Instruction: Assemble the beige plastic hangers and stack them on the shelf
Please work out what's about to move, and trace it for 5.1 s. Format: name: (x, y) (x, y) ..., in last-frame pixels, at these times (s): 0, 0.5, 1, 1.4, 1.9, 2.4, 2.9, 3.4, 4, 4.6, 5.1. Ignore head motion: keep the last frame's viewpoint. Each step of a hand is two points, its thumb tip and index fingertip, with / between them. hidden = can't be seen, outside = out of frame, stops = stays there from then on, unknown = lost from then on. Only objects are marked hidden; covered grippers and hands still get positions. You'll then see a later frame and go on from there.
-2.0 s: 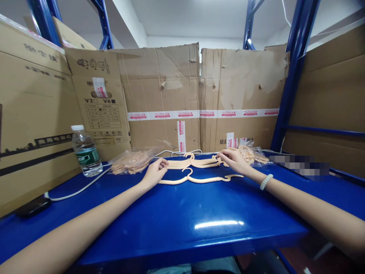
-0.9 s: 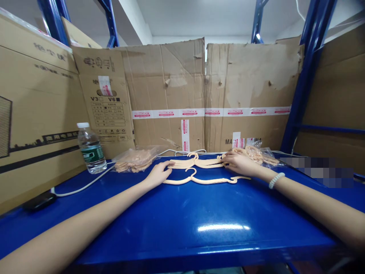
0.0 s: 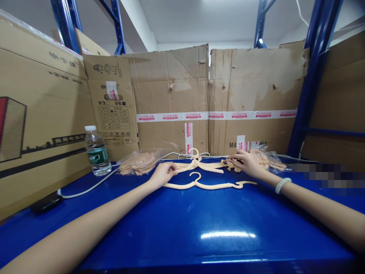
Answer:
beige plastic hanger: (196, 164) (197, 152) (196, 162) (194, 167) (194, 169) (195, 169) (197, 170) (198, 168) (197, 164) (193, 169) (197, 182)
small beige hanger clip arm: (230, 159) (237, 149) (235, 152) (237, 163) (235, 166) (235, 165) (236, 164) (237, 162) (239, 161) (239, 162) (245, 184)
left hand: (177, 172)/(177, 172) (179, 166)/(178, 166) (175, 178)/(178, 176) (172, 181)/(175, 178) (172, 180)/(175, 177) (172, 179)/(176, 177) (173, 180)/(177, 178) (174, 181)/(178, 179) (177, 181)/(180, 179) (168, 177)/(169, 178) (167, 187)/(172, 188)
right hand: (229, 160)/(227, 160) (239, 145)/(237, 146) (231, 165)/(230, 161) (232, 170)/(232, 171) (229, 173)/(232, 173) (228, 174)/(234, 174) (229, 175)/(234, 176) (228, 174)/(234, 173) (228, 171)/(235, 171) (244, 158)/(240, 157) (250, 184)/(248, 183)

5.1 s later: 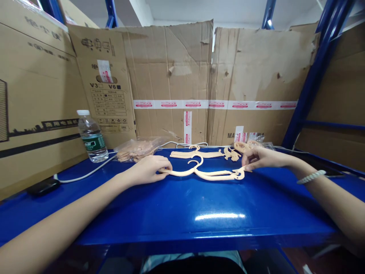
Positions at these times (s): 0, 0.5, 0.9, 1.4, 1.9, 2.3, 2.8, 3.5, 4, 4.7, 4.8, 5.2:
left hand: (166, 173)/(170, 174) (168, 175)/(171, 177) (163, 174)/(169, 173) (168, 175)/(173, 173) (173, 175)/(176, 173) (173, 173)/(176, 173) (175, 172)/(178, 172) (173, 172)/(177, 171) (171, 169)/(176, 169) (167, 164)/(172, 166) stops
right hand: (246, 170)/(244, 170) (248, 175)/(249, 174) (245, 177)/(245, 173) (227, 179)/(222, 173) (231, 178)/(229, 175) (230, 178)/(229, 176) (231, 179)/(230, 175) (230, 177)/(228, 174) (229, 160)/(230, 166) stops

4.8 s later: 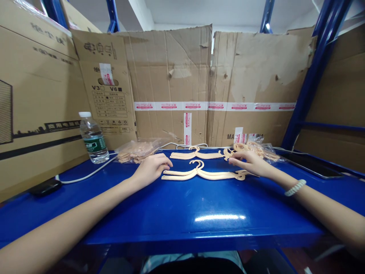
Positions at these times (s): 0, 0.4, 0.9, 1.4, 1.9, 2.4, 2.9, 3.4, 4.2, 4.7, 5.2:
beige plastic hanger: (196, 155) (196, 155) (196, 155) (196, 155) (196, 155) (196, 155) (196, 155) (196, 155) (202, 148) (198, 149) (196, 153)
left hand: (167, 165)/(172, 168) (166, 165)/(171, 166) (161, 168)/(162, 164) (161, 167)/(167, 161) (161, 163)/(166, 164) (160, 163)/(165, 165) (157, 164)/(165, 167) (166, 164)/(173, 166) (165, 162)/(173, 166) (175, 166)/(180, 154) (177, 167)/(180, 169)
right hand: (229, 160)/(231, 165) (229, 160)/(231, 166) (229, 160)/(230, 165) (229, 160)/(231, 166) (228, 161)/(231, 166) (228, 160)/(231, 166) (229, 157)/(228, 159) (223, 162)/(215, 156) (228, 157)/(229, 158) (224, 163)/(226, 165) (230, 155)/(227, 154)

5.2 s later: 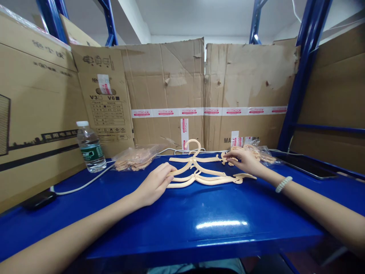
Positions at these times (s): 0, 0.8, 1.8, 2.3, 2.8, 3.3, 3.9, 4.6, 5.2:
beige plastic hanger: (193, 159) (193, 159) (193, 160) (193, 159) (193, 159) (193, 159) (193, 160) (190, 160) (194, 176)
small beige hanger clip arm: hidden (227, 159) (227, 144) (223, 153) (230, 157) (227, 159) (228, 157) (232, 150) (240, 174)
left hand: (174, 174)/(178, 176) (174, 174)/(178, 177) (174, 175)/(178, 177) (174, 173)/(177, 177) (174, 173)/(177, 177) (174, 174)/(177, 176) (175, 176)/(178, 178) (176, 175)/(178, 175) (172, 186)/(172, 188)
right hand: (227, 159)/(224, 158) (229, 164)/(223, 168) (237, 144)/(236, 145) (228, 157)/(228, 156) (226, 168)/(228, 167) (224, 169)/(228, 170) (223, 169)/(228, 171) (226, 156)/(225, 157) (243, 170)/(239, 170)

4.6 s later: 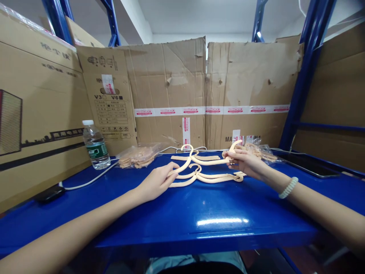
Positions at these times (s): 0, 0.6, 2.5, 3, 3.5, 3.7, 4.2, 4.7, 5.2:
beige plastic hanger with end clip: (196, 177) (196, 177) (195, 171) (194, 171) (193, 166) (191, 165) (190, 164) (193, 165) (193, 163)
beige plastic hanger: (196, 174) (196, 174) (195, 167) (195, 167) (194, 162) (192, 161) (190, 161) (194, 162) (194, 160)
beige plastic hanger: (192, 158) (196, 173) (195, 173) (195, 173) (195, 173) (195, 173) (192, 167) stops
small beige hanger clip arm: hidden hidden (237, 161) (236, 162) (232, 158) (232, 160) (229, 156) (233, 162) (231, 160)
small beige hanger clip arm: (233, 148) (241, 172) (240, 170) (240, 170) (240, 170) (240, 170) (233, 163) (231, 164) (236, 163)
left hand: (178, 172)/(179, 172) (174, 183)/(174, 185) unknown
right hand: (227, 154)/(225, 155) (243, 167)/(239, 168) (220, 180)/(216, 182) (217, 173)/(217, 181) (217, 169)/(214, 177) (213, 171)/(213, 178) (211, 168)/(212, 174) (218, 153)/(216, 155) (210, 166)/(206, 157)

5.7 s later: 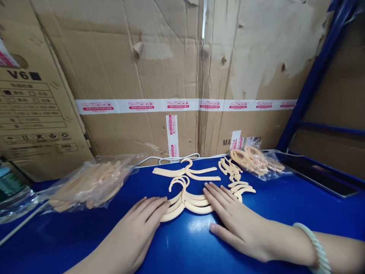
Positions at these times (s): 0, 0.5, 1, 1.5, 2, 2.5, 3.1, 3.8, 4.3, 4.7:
beige plastic hanger: (186, 172) (186, 172) (186, 172) (187, 169) (187, 182) (183, 190) (182, 190) (179, 186) (178, 188) (178, 192)
small beige hanger clip arm: hidden hidden hidden hidden hidden hidden (220, 164) (224, 172) (223, 161) (224, 170)
left hand: (156, 222)/(175, 204) (161, 223)/(171, 193) (163, 227)/(170, 192) (160, 227)/(179, 207) (151, 215)/(160, 193) (162, 224)/(172, 205) (163, 219)/(174, 202) (155, 212)/(163, 202) stops
right hand: (211, 228)/(202, 191) (207, 224)/(200, 187) (205, 197)/(197, 183) (211, 173)/(205, 179) (224, 191)/(218, 198) (219, 196)/(213, 193) (223, 171)/(221, 176) (227, 169)/(220, 170) (222, 178)/(222, 167) (222, 178)/(221, 181)

